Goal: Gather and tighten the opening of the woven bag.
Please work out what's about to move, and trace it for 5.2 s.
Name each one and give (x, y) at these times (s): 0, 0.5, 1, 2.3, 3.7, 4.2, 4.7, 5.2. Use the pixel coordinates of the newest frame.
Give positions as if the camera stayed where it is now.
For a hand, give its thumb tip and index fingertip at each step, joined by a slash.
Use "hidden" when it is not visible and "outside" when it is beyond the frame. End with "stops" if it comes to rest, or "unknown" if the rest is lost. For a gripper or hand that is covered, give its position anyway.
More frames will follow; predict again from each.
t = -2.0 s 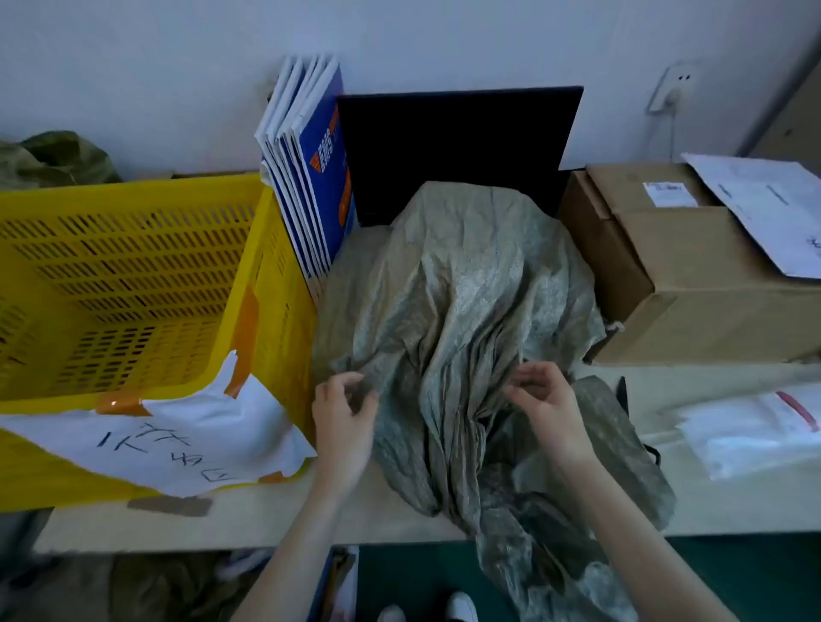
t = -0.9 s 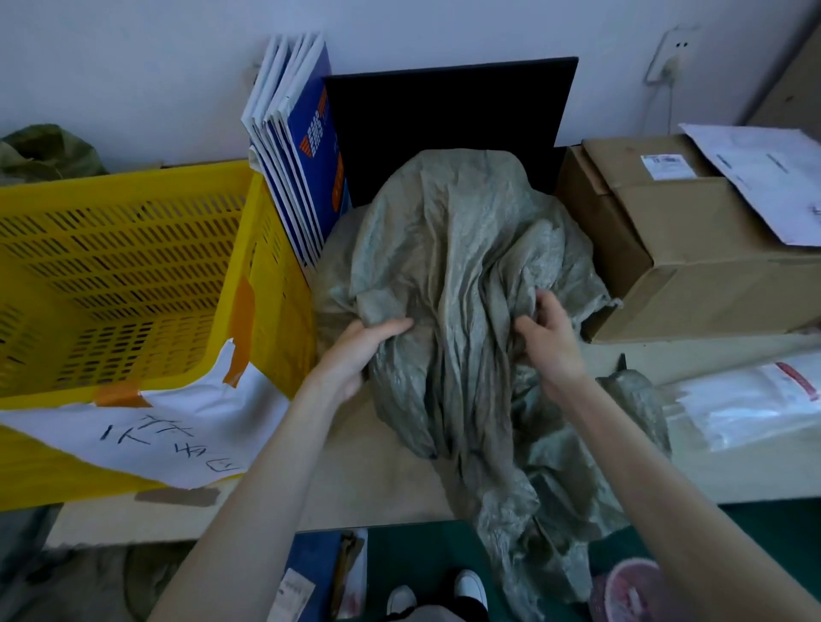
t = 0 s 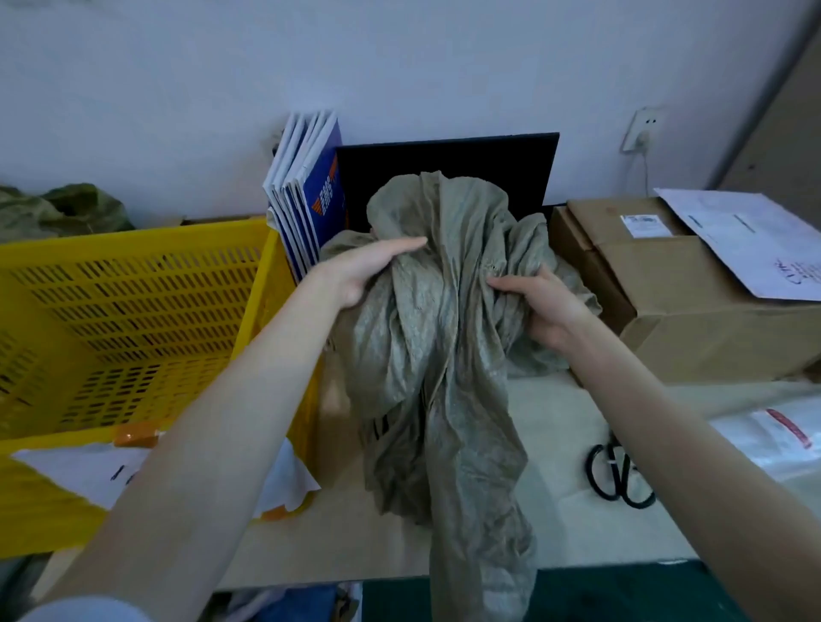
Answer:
grey-green woven bag: (449, 327) (451, 362) (453, 373) (450, 318) (445, 380) (448, 363) (448, 368) (456, 362)
left hand: (432, 242)/(429, 258) (442, 370)/(389, 385) (475, 450)/(425, 445) (412, 295)/(442, 308) (439, 451)/(419, 421) (460, 477)/(430, 434) (430, 355)/(446, 395) (494, 405)/(478, 420)
right hand: (485, 284)/(492, 258) (468, 385)/(481, 341) (480, 409)/(484, 388) (462, 427)/(458, 408) (459, 429)/(472, 423) (428, 403)/(455, 378) (445, 401)/(479, 382) (464, 464)/(465, 420)

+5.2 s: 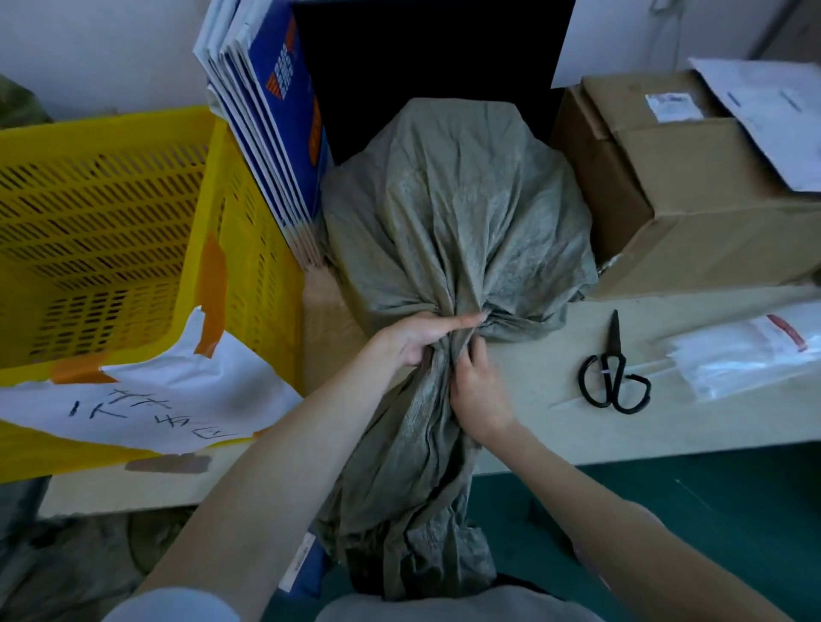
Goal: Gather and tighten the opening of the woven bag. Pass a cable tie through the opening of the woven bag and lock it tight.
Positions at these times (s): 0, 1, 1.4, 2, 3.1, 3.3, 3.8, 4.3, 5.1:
black scissors: (613, 363) (613, 363) (613, 363) (617, 364) (550, 342) stops
white cable tie: (603, 389) (603, 389) (603, 389) (603, 389) (603, 389) (603, 389) (616, 383) (547, 352) (514, 322)
left hand: (490, 321)/(472, 336) (440, 327)/(451, 337) (451, 324)/(446, 330) (451, 320)/(445, 330) (449, 319)/(443, 334) (449, 320)/(443, 333) (449, 319)/(444, 332) (450, 320)/(445, 333) (451, 325)/(454, 336)
right hand: (457, 380)/(458, 336) (448, 407)/(439, 376) (491, 376)/(485, 364) (607, 390)/(627, 380) (576, 381)/(562, 362) (618, 412)/(610, 399) (641, 419)/(621, 408) (549, 351)/(542, 350) (505, 345)/(504, 345)

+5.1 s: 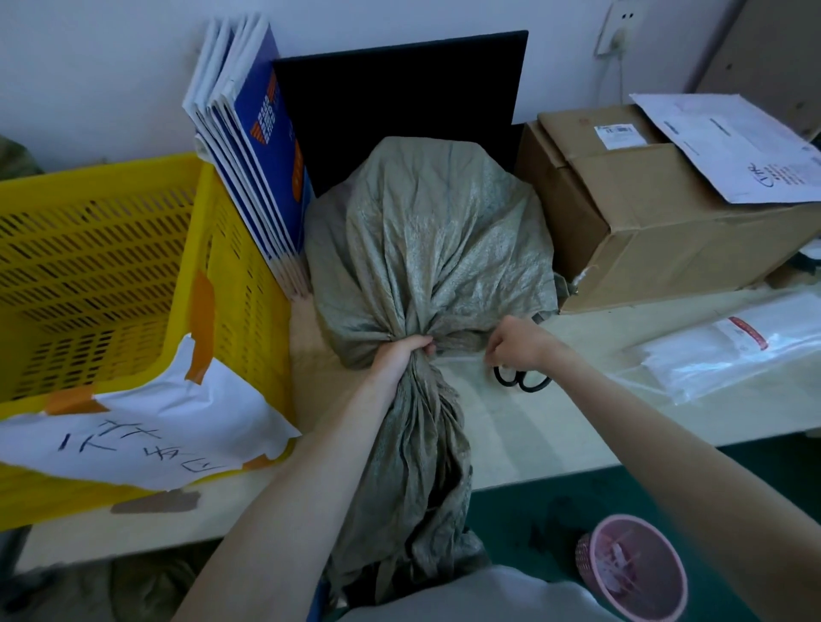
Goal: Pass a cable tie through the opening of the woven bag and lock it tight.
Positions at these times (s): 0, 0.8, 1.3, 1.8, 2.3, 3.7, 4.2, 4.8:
white cable tie: (494, 337) (440, 357) (448, 355) (471, 356) (445, 353) (451, 316) (394, 307) (401, 309)
left hand: (433, 343)/(436, 353) (424, 331)/(414, 345) (423, 319)/(416, 347) (378, 360)/(392, 358) (363, 315)/(367, 309) (377, 313)/(389, 303) (378, 322)/(396, 319) (383, 314)/(398, 329)
right hand: (485, 359)/(485, 359) (434, 357)/(447, 362) (454, 354)/(458, 358) (444, 347)/(456, 350) (462, 348)/(457, 351) (480, 290)/(466, 292) (458, 309)/(451, 305) (452, 316)/(441, 323)

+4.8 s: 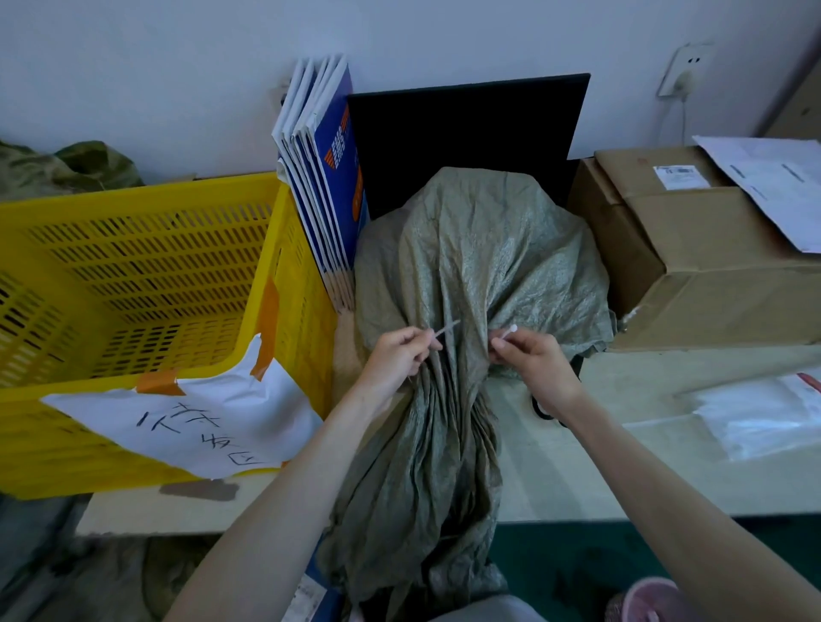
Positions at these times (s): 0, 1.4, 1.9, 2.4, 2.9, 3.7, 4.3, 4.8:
white cable tie: (446, 330) (450, 327) (460, 334) (459, 333) (460, 335) (462, 336) (472, 340) (469, 335)
left hand: (429, 333)/(442, 349) (429, 334)/(434, 345) (439, 339)/(438, 351) (438, 338)/(441, 349) (442, 339)/(442, 351) (458, 337)/(461, 332) (471, 338)/(469, 342) (455, 343)/(456, 345)
right hand: (496, 342)/(484, 347) (497, 339)/(487, 350) (491, 339)/(482, 349) (485, 336)/(478, 349) (480, 337)/(483, 351) (475, 342)/(474, 344) (481, 325)/(485, 341) (500, 310)/(502, 326)

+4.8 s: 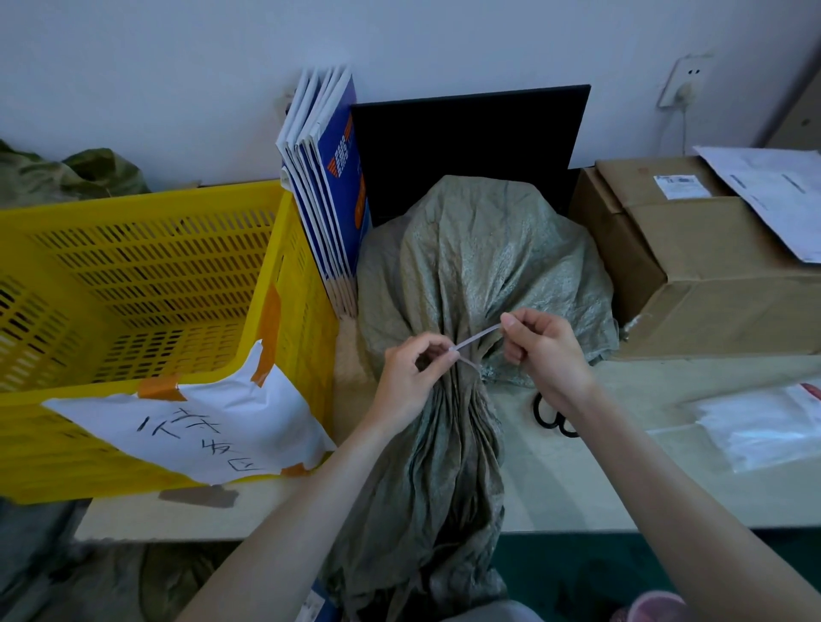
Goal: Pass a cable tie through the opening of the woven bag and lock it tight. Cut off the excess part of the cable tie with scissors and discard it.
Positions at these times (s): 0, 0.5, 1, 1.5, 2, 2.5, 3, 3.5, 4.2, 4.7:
black scissors: (559, 404) (559, 404) (559, 404) (559, 404) (559, 404) (559, 404) (559, 404) (569, 391) (572, 406) (572, 418)
white cable tie: (470, 342) (471, 340) (490, 345) (505, 332) (510, 326) (510, 328) (489, 305) (368, 345) stops
left hand: (456, 351)/(457, 353) (444, 363)/(448, 366) (461, 366)/(460, 365) (459, 365)/(459, 363) (455, 369)/(456, 366) (453, 372)/(455, 369) (454, 364)/(455, 368) (428, 366)/(432, 369) stops
right hand: (501, 318)/(503, 334) (537, 302)/(538, 322) (485, 331)/(492, 369) (515, 309)/(523, 349) (532, 297)/(534, 338) (537, 298)/(540, 337) (497, 315)/(498, 327) (557, 418)/(559, 406) (570, 422)/(590, 414) (557, 434)/(555, 429)

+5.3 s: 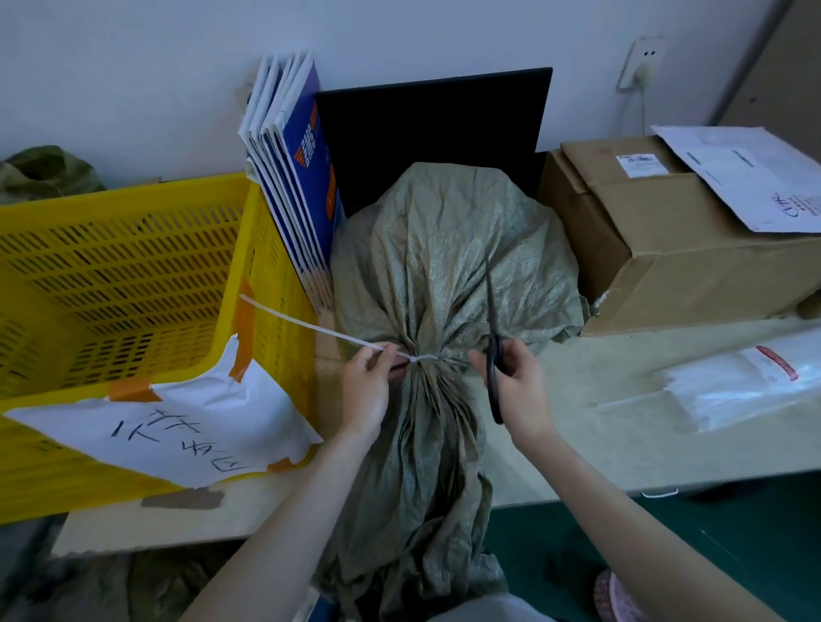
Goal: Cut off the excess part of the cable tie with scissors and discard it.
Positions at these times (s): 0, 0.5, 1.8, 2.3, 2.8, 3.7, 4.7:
black scissors: (494, 344) (449, 393) (450, 397) (441, 388) (444, 397) (453, 400) (551, 389)
white cable tie: (344, 337) (338, 346) (344, 371) (343, 387) (343, 387) (324, 399) (380, 396)
left hand: (391, 348)/(400, 349) (352, 343)/(363, 348) (368, 359)/(374, 378) (360, 374)/(370, 389) (369, 368)/(378, 385) (338, 385)/(351, 397) (400, 382)/(411, 394)
right hand: (472, 352)/(488, 366) (439, 396)/(464, 429) (450, 374)/(467, 427) (434, 369)/(457, 418) (445, 371)/(456, 430) (440, 385)/(470, 432) (547, 413)/(546, 410)

